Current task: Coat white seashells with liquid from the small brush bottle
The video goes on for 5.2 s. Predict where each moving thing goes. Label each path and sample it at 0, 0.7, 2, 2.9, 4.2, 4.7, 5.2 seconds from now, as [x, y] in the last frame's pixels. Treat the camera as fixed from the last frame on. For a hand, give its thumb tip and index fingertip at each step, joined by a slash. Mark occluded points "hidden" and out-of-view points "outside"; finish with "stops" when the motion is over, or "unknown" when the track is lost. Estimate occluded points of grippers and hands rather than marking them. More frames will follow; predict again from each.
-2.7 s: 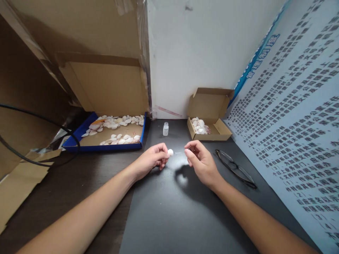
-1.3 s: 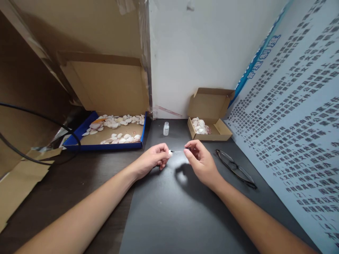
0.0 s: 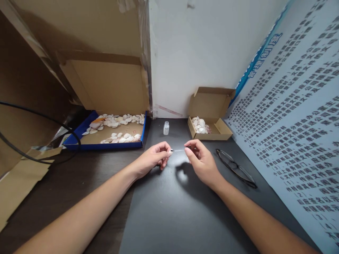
right hand: [186, 149]/[185, 148] [183, 152]/[184, 151] stops

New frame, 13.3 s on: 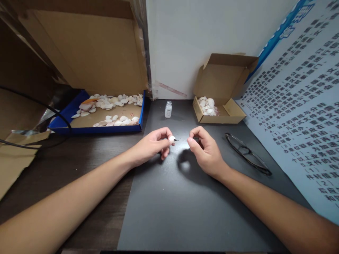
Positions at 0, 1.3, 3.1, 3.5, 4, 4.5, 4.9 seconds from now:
small brush with black cap: [185, 140] [185, 142] [186, 140] [184, 141] [184, 140] [186, 134] [187, 129]
white seashell: [76, 116] [76, 116] hidden hidden [89, 103] [151, 127] [158, 131]
left hand: [176, 142]/[171, 142] [177, 140]/[172, 141] [86, 116]/[80, 117] [89, 123]/[71, 120] [93, 102]/[93, 107] [148, 125]/[146, 129] [163, 128]/[154, 135]
right hand: [189, 138]/[191, 141] [190, 137]/[191, 143] [186, 137]/[188, 142] [187, 138]/[187, 144] [187, 136]/[187, 143] [190, 135]/[185, 136] [189, 129]/[187, 131]

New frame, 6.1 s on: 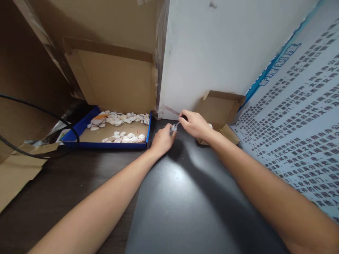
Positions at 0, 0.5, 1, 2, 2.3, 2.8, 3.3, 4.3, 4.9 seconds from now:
small brush with black cap: [180, 121] [182, 122] [181, 124] [181, 124] [179, 124] [184, 124] [193, 139] [189, 156] [189, 157]
left hand: [175, 132]/[174, 130] [176, 133]/[175, 130] [175, 133]/[174, 130] [175, 134]/[174, 131] [175, 134]/[174, 131] [175, 133]/[173, 131] [170, 138]/[169, 132] [176, 159]/[173, 155] [179, 162]/[174, 164]
right hand: [182, 118]/[180, 121] [184, 118]/[183, 122] [183, 120]/[182, 124] [184, 118]/[183, 124] [182, 119]/[181, 124] [187, 121]/[185, 125] [196, 137]/[194, 141] [193, 155]/[190, 158] [192, 160]/[188, 160]

